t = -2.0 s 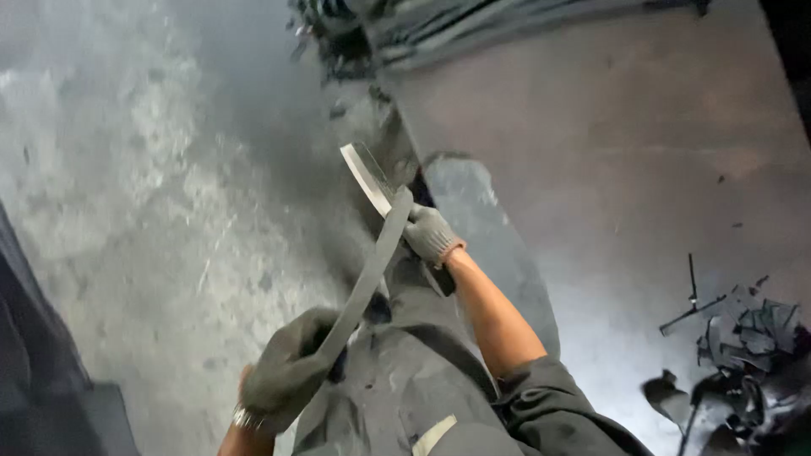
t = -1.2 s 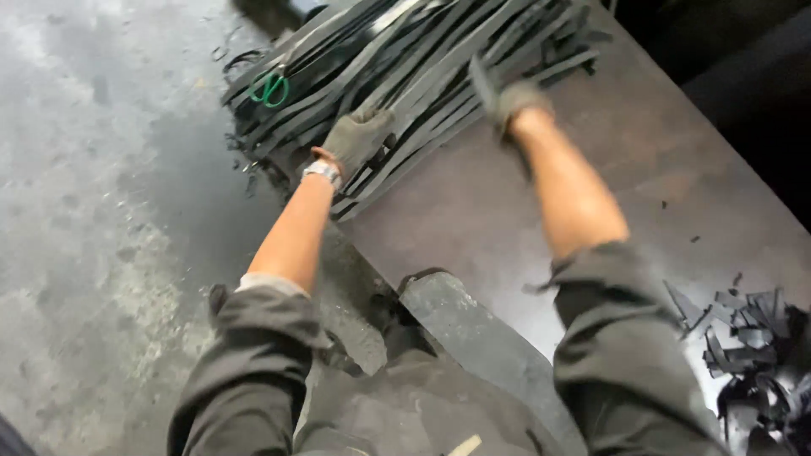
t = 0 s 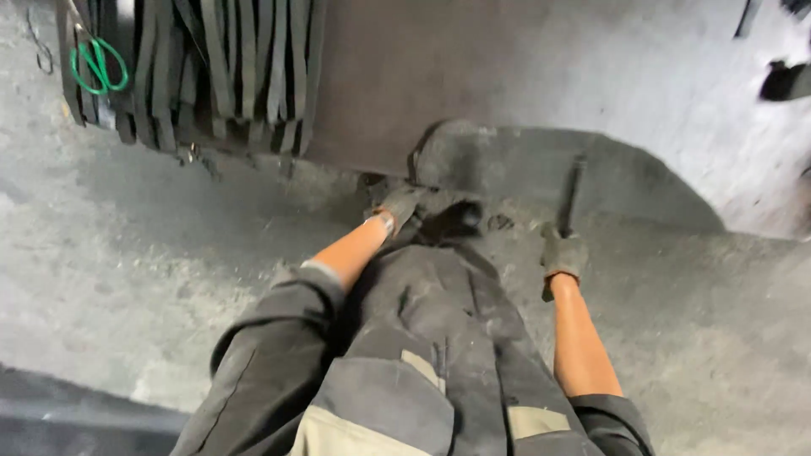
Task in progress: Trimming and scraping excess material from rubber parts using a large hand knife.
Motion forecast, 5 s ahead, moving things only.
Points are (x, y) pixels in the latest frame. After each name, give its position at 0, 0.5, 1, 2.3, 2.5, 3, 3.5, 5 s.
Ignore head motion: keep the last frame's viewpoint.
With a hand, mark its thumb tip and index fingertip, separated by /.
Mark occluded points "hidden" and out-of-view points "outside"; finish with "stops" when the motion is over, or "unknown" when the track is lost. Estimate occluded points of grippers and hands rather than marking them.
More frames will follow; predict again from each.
large hand knife: (565, 215) (649, 239) (741, 227) outside outside outside outside outside
gray sharpening stone: (793, 81) (793, 81) (793, 81) outside outside outside outside outside
curved gray rubber sheet: (558, 175) (558, 175) (597, 183) (536, 176) stops
left hand: (393, 200)/(399, 205) (443, 174)/(454, 186) (492, 196)/(486, 186) outside outside outside outside outside
right hand: (545, 226)/(548, 243) (637, 249)/(633, 249) (720, 247)/(736, 229) outside outside outside outside outside

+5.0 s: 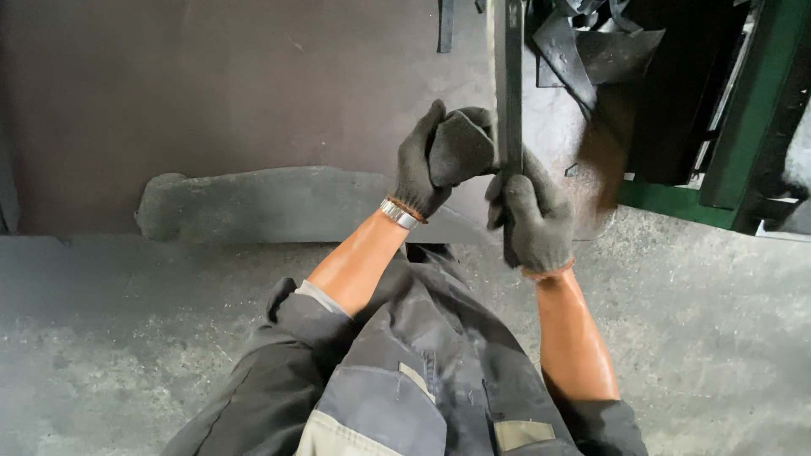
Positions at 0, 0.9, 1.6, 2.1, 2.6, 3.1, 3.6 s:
large hand knife: (508, 108) (612, 46) (596, 115) (581, 144) (627, 34) (586, 159) (578, 175)
gray sharpening stone: (461, 148) (540, 117) (554, 93) (558, 54) (560, 87) (533, 69) (543, 62)
left hand: (433, 104)/(476, 118) (524, 73)/(555, 84) (537, 50)/(572, 56) (531, 13)/(569, 23) (544, 40)/(572, 50) (535, 32)/(535, 50) (530, 72)/(513, 79)
right hand: (510, 183)/(499, 155) (626, 121)/(603, 104) (635, 151)/(596, 163) (602, 198)/(604, 164) (654, 87)/(618, 84) (598, 200)/(599, 176) (586, 213)/(586, 194)

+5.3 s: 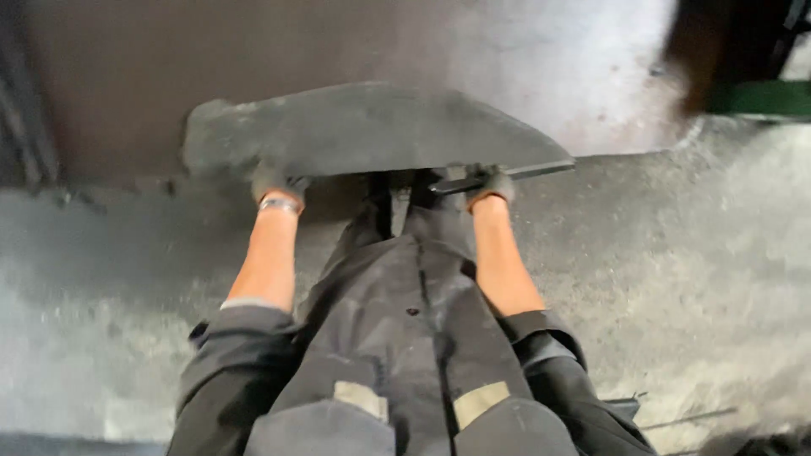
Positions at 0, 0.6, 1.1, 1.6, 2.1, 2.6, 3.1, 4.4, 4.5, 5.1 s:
large hand knife: (507, 175) (508, 173) (508, 182) (524, 178) (529, 176) (522, 177) (523, 177) (617, 189) (625, 183) (514, 127)
curved gray rubber sheet: (367, 129) (381, 133) (384, 132) (395, 130) (407, 129) (398, 130) (394, 126) (395, 141) (387, 141) (351, 145)
left hand: (268, 155)/(280, 152) (281, 158)/(289, 162) (286, 155)/(295, 161) (385, 159)/(392, 158) (401, 159)/(400, 155) (395, 157)/(395, 156) (395, 153)/(397, 157) (286, 180)/(294, 177) (285, 177)/(295, 177) (264, 181)/(273, 185)
right hand: (499, 164)/(490, 163) (496, 157)/(490, 159) (509, 170)/(499, 169) (526, 158)/(519, 162) (531, 157)/(523, 158) (526, 157)/(516, 159) (529, 157)/(519, 159) (562, 214)/(572, 201) (567, 202)/(576, 195) (507, 128)/(498, 142)

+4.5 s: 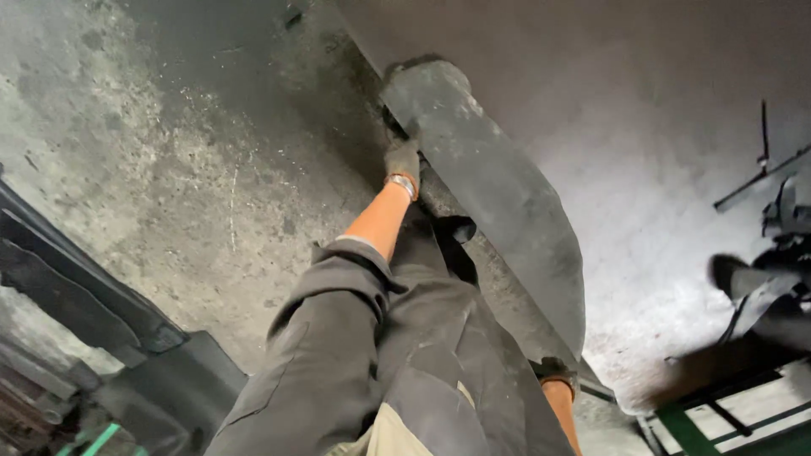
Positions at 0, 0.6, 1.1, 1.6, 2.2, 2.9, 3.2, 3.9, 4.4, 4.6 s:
large hand knife: (583, 386) (604, 299) (547, 238) (575, 302) (601, 385) (590, 413) (587, 412) (587, 415) (583, 359) (574, 320)
curved gray rubber sheet: (501, 196) (494, 178) (496, 177) (501, 183) (503, 192) (510, 189) stops
left hand: (416, 132)/(417, 138) (409, 121)/(408, 128) (408, 129)/(408, 134) (452, 160)/(448, 164) (492, 223)/(484, 215) (544, 297)/(541, 289) (545, 298)/(541, 291) (545, 298)/(540, 288) (507, 233)/(499, 233) (481, 198)/(483, 206)
right hand: (538, 357)/(545, 357) (601, 295)/(580, 293) (538, 249)/(531, 251) (567, 308)/(554, 307) (592, 392)/(579, 385) (583, 418)/(570, 408) (579, 417)/(568, 407) (581, 418)/(569, 408) (577, 370)/(566, 367) (566, 339)/(566, 332)

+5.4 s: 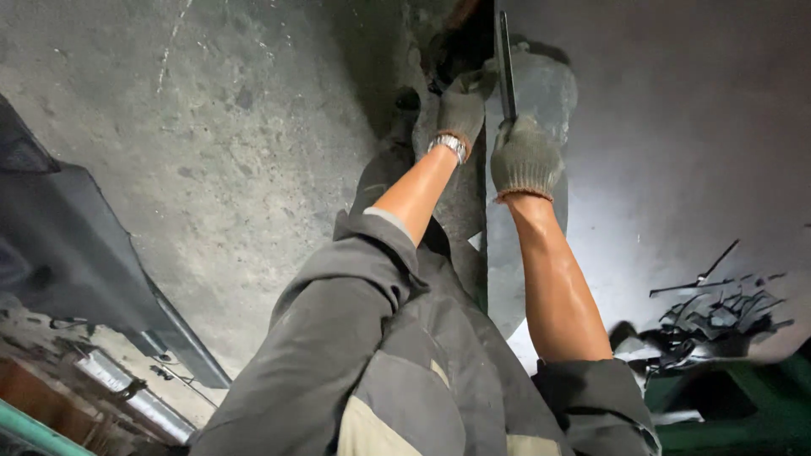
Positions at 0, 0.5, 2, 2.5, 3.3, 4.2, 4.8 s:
large hand knife: (508, 99) (502, 82) (496, 101) (506, 154) (505, 201) (494, 187) (505, 245)
long gray rubber strip: hidden hidden hidden (479, 84) (464, 116) (454, 119) (443, 145)
left hand: (491, 73)/(488, 77) (490, 69)/(491, 60) (464, 75)/(470, 69) (485, 103)/(486, 101) (466, 117)/(465, 114) (474, 152)/(475, 145) (451, 165)/(452, 156)
right hand: (507, 123)/(515, 133) (504, 112)/(513, 118) (498, 125)/(508, 127) (505, 176)/(513, 180) (503, 215)/(510, 220) (497, 230)/(503, 232) (503, 260)/(507, 267)

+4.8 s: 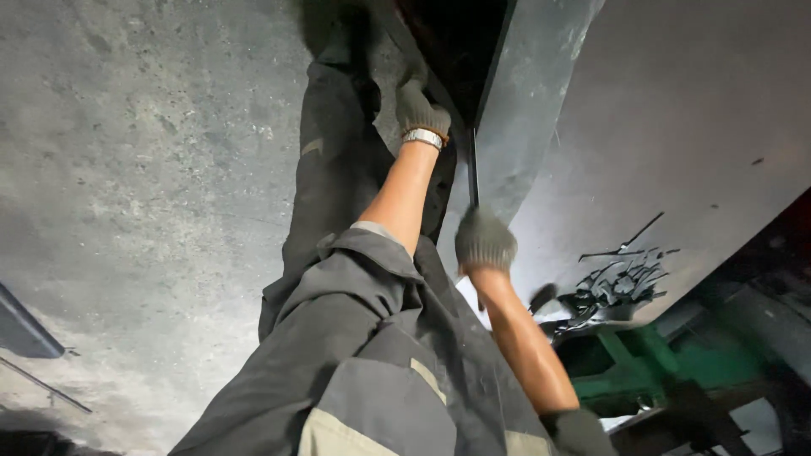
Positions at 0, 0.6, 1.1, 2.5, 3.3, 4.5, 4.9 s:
large hand knife: (474, 190) (462, 175) (463, 209) (449, 256) (440, 289) (433, 278) (433, 289)
long gray rubber strip: (412, 53) (413, 77) (437, 118) (428, 173) (399, 183) (402, 210) (417, 211)
left hand: (419, 82)/(419, 74) (423, 122)/(415, 96) (438, 165)/(433, 154) (431, 192)/(436, 193) (410, 198)/(414, 193) (414, 235)/(417, 228) (421, 236)/(424, 236)
right hand: (470, 207)/(472, 216) (457, 203)/(458, 208) (457, 233)/(461, 239) (447, 273)/(453, 282) (437, 304)/(443, 312) (431, 298)/(436, 302) (431, 307)/(434, 313)

